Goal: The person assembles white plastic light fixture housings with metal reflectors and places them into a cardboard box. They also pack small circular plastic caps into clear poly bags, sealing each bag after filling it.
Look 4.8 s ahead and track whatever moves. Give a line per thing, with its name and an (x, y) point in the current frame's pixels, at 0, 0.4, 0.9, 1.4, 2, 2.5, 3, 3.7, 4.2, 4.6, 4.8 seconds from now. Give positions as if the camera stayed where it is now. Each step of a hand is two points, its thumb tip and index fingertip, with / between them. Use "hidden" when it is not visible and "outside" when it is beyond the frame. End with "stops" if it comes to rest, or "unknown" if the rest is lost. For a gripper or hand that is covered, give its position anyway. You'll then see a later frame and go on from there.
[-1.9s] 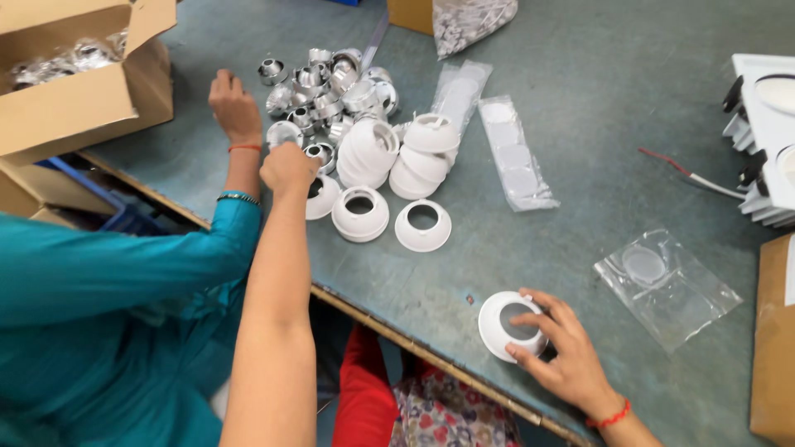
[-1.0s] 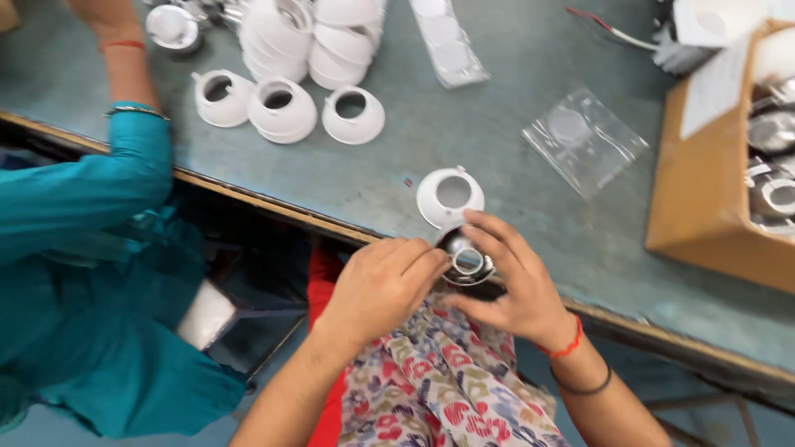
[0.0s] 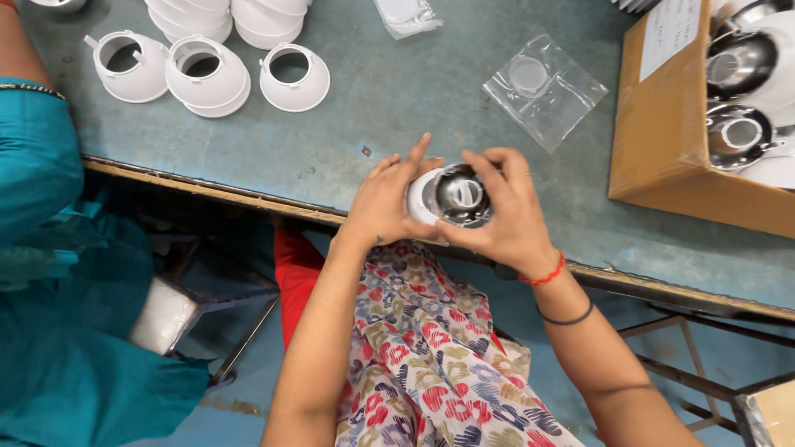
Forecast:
white plastic housing: (426, 199) (434, 207) (433, 204) (447, 203) (435, 209) outside hidden hidden hidden hidden hidden
shiny metal reflector: (461, 196) (448, 202) (445, 200) (449, 199) (441, 199) hidden hidden hidden hidden hidden hidden
white plastic housing: (206, 73) (206, 73) (206, 73) (206, 73) (206, 73) (206, 73) (206, 73) (206, 73) (205, 78) (380, 150) (371, 125)
white plastic housing: (211, 94) (211, 94) (211, 94) (211, 94) (211, 94) (211, 94) (211, 94) (211, 94) (220, 93) (403, 174) (405, 160)
left hand: (440, 235)/(427, 132) (430, 237)/(423, 141) (433, 241)/(429, 145) (472, 230)/(450, 166) (429, 237)/(392, 134) (395, 177)/(393, 154) (412, 179)/(408, 164) (352, 139)/(348, 131) (235, 106)/(198, 80) (387, 191)/(365, 165) (375, 175)/(345, 134)
right hand: (445, 224)/(469, 158) (430, 230)/(457, 167) (425, 226)/(456, 167) (666, 169)/(580, 66) (425, 243)/(437, 166) outside outside (412, 155)/(420, 150) (406, 149)/(412, 145) (407, 146)/(405, 114) (406, 152)/(403, 123)

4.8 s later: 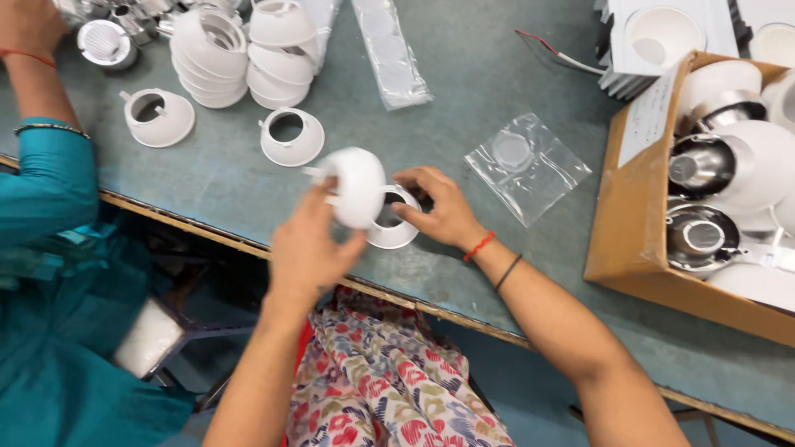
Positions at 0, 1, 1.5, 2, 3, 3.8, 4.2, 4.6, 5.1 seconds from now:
white plastic housing: (353, 186) (310, 185) (254, 172) stops
white plastic housing: (393, 219) (404, 204) (391, 174) (338, 161) (327, 175) stops
clear poly strip of round caps: (390, 50) (390, 50) (390, 50) (390, 50) (390, 50) (390, 50) (389, 45) (390, 42) (408, 184)
clear poly strip of round caps: (390, 50) (390, 50) (390, 50) (390, 50) (390, 50) (390, 50) (389, 45) (390, 42) (408, 184)
left hand: (360, 230)/(336, 188) (362, 200)/(319, 175) (423, 189)/(397, 149) (380, 170)/(335, 130) (380, 182)/(337, 150) (367, 190)/(326, 160) (367, 190)/(327, 160) (368, 189)/(328, 160) (359, 186)/(336, 162)
right hand: (398, 208)/(399, 181) (433, 73)/(426, 51) (431, 62)/(430, 45) (412, 70)/(417, 65) (398, 98)/(409, 80) (392, 108)/(395, 97) (390, 111)/(396, 95) (413, 73)/(417, 74) (433, 204)/(429, 198)

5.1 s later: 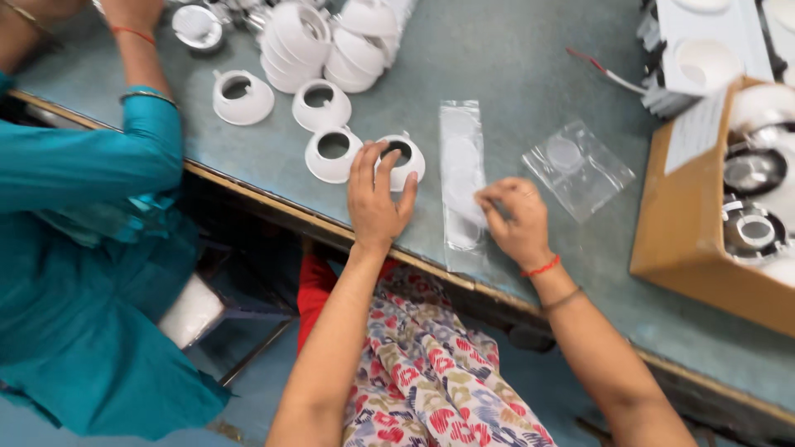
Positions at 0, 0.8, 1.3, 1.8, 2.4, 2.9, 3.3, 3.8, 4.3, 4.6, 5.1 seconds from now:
left hand: (417, 180)/(398, 155) (495, 277)/(486, 249) (476, 247)/(475, 240) (462, 250)/(469, 245) (481, 277)/(482, 268) (477, 248)/(477, 237) (480, 265)/(478, 248) (476, 263)/(476, 252) (480, 272)/(480, 247) (481, 262)/(475, 248) (489, 272)/(486, 265)
right hand: (483, 201)/(481, 195) (525, 269)/(525, 254) (512, 268)/(520, 251) (502, 252)/(512, 232) (498, 257)/(496, 237) (493, 258)/(498, 241) (490, 267)/(497, 251) (493, 266)/(499, 252) (494, 265)/(500, 250) (508, 259)/(503, 249) (502, 302)/(517, 268)

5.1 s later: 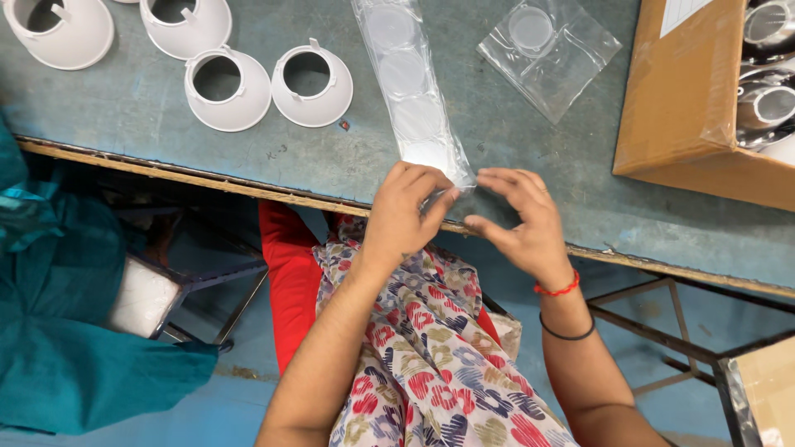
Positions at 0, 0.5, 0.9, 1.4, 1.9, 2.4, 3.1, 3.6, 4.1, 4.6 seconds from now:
clear poly strip of round caps: (411, 94) (410, 94) (416, 91) (419, 91) (409, 65) (400, 72) (437, 140) (406, 131) (438, 129) (450, 127)
clear poly strip of round caps: (411, 94) (412, 94) (415, 94) (410, 101) outside outside stops
left hand: (453, 193)/(448, 186) (446, 191)/(439, 180) (431, 199)/(423, 190) (407, 167)/(412, 164) (351, 139)/(360, 136) (349, 146)/(358, 144) (395, 55)/(406, 46) (404, 80)/(402, 68) (419, 84)/(424, 84) (421, 85)/(434, 87)
right hand: (471, 221)/(483, 182) (465, 197)/(468, 188) (452, 195)/(464, 190) (462, 188)/(475, 188) (435, 74)/(443, 57) (424, 82)/(419, 71) (413, 122)/(402, 95) (425, 116)/(421, 95) (459, 88)/(479, 43) (468, 82)/(497, 33)

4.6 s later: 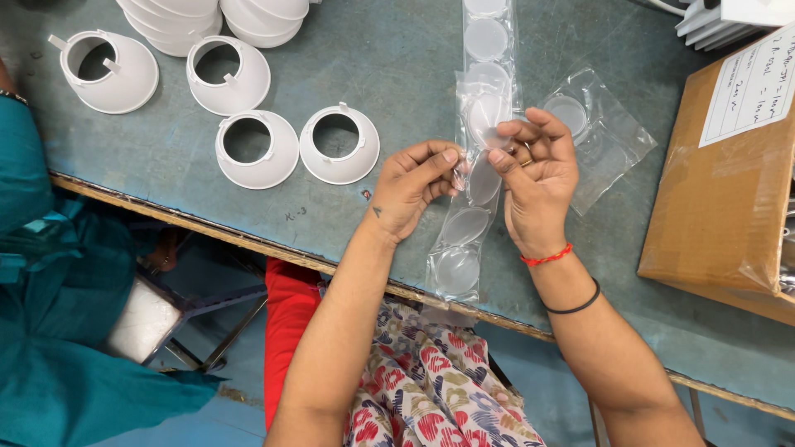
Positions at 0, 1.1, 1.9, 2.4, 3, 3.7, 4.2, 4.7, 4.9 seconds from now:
clear poly strip of round caps: (472, 196) (453, 207) (468, 213) (479, 215) (454, 213) (468, 215) (480, 201) (469, 202) (477, 202)
left hand: (448, 153)/(461, 155) (455, 154)/(454, 151) (462, 151)/(460, 142) (465, 150)/(465, 141) (461, 153)/(468, 151) (463, 158)/(460, 143) (457, 150)/(434, 145) (459, 148)/(443, 147) (461, 148)/(449, 138)
right hand: (496, 156)/(529, 113) (473, 164)/(471, 151) (478, 161)/(463, 160) (494, 159)/(479, 154) (474, 166)/(474, 150) (481, 164)/(481, 143) (473, 170)/(472, 148) (484, 158)/(478, 153) (482, 154)/(474, 152)

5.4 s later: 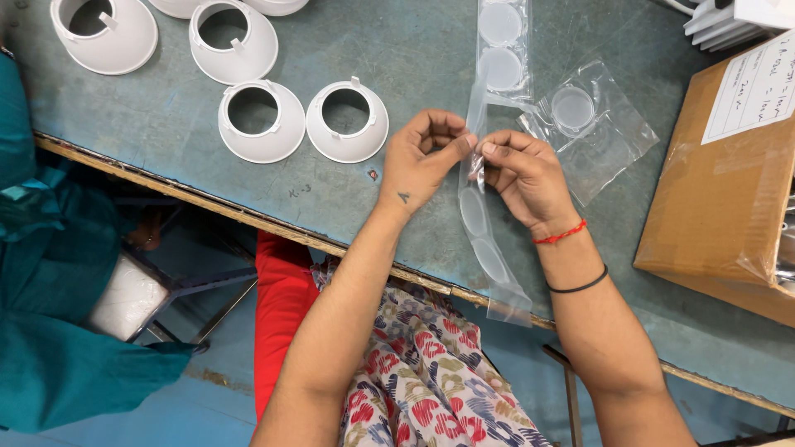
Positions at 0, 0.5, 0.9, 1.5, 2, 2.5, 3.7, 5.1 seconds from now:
clear poly strip of round caps: (475, 195) (462, 177) (460, 175) (453, 180) (441, 166) (440, 167) (465, 232) (454, 240)
left hand: (470, 139)/(462, 122) (471, 141)/(468, 129) (465, 131)/(467, 131) (459, 128)/(454, 134) (434, 109)/(440, 120) (435, 113)/(439, 122) (459, 146)/(460, 138) (445, 132)/(445, 135)
right hand: (492, 146)/(482, 147) (494, 141)/(491, 140) (480, 146)/(489, 148) (461, 155)/(470, 154) (471, 149)/(469, 148) (459, 156)/(461, 142) (476, 149)/(489, 135) (478, 156)/(471, 141)

